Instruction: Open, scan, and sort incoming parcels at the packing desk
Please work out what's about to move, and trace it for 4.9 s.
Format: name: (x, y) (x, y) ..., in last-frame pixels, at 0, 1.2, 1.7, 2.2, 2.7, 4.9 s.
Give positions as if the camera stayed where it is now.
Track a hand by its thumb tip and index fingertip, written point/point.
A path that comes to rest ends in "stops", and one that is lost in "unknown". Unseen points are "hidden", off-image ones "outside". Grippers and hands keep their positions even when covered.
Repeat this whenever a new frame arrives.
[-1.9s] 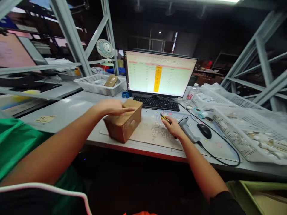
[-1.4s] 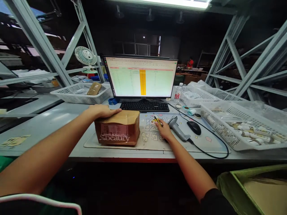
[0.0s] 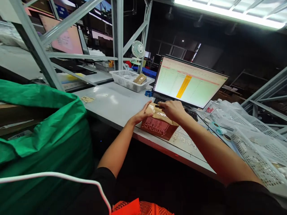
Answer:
brown cardboard parcel with red print: (160, 122) (161, 120) (161, 123) (161, 121) (159, 122) outside
black and yellow utility knife: (161, 107) hidden (188, 136) (197, 143) stops
left hand: (153, 114)/(151, 101) (154, 115)/(152, 101) (161, 112)/(162, 105) (162, 113)/(160, 110) (165, 104)/(160, 107) unknown

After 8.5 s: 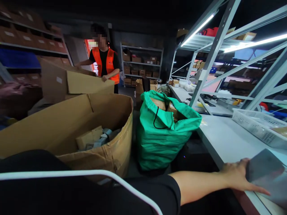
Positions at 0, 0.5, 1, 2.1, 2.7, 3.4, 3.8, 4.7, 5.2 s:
pale blue and white product box: (268, 176) (272, 173) (276, 170) outside outside outside outside outside outside

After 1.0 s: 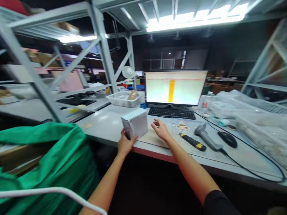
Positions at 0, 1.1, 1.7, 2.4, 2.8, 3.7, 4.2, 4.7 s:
pale blue and white product box: (135, 124) (163, 120) (161, 120) (155, 124) (151, 126) (153, 126) stops
grey handheld barcode scanner: (207, 137) (197, 121) (194, 123) (203, 137) stops
black computer mouse: (227, 139) (227, 139) (227, 139) (224, 132) (225, 137) stops
left hand: (134, 135)/(124, 128) (160, 129)/(152, 120) (156, 127)/(148, 118) (149, 134)/(141, 122) (147, 133)/(141, 127) stops
right hand: (152, 123)/(153, 121) (194, 126)/(197, 129) (191, 126)/(192, 126) (216, 131)/(219, 129) (222, 138)/(223, 131) stops

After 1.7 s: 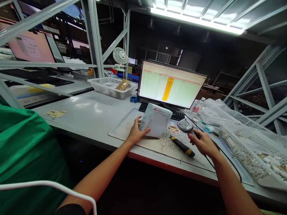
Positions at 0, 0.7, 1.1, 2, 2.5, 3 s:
pale blue and white product box: (156, 121) (147, 124) (143, 126) (145, 126) stops
grey handheld barcode scanner: (188, 129) (192, 142) stops
black computer mouse: (216, 146) (211, 139) (210, 143) (209, 145) stops
left hand: (149, 128)/(140, 116) (139, 135)/(131, 120) (137, 134)/(131, 126) stops
right hand: (188, 134)/(186, 133) (204, 139)/(207, 136) (208, 145)/(209, 139) stops

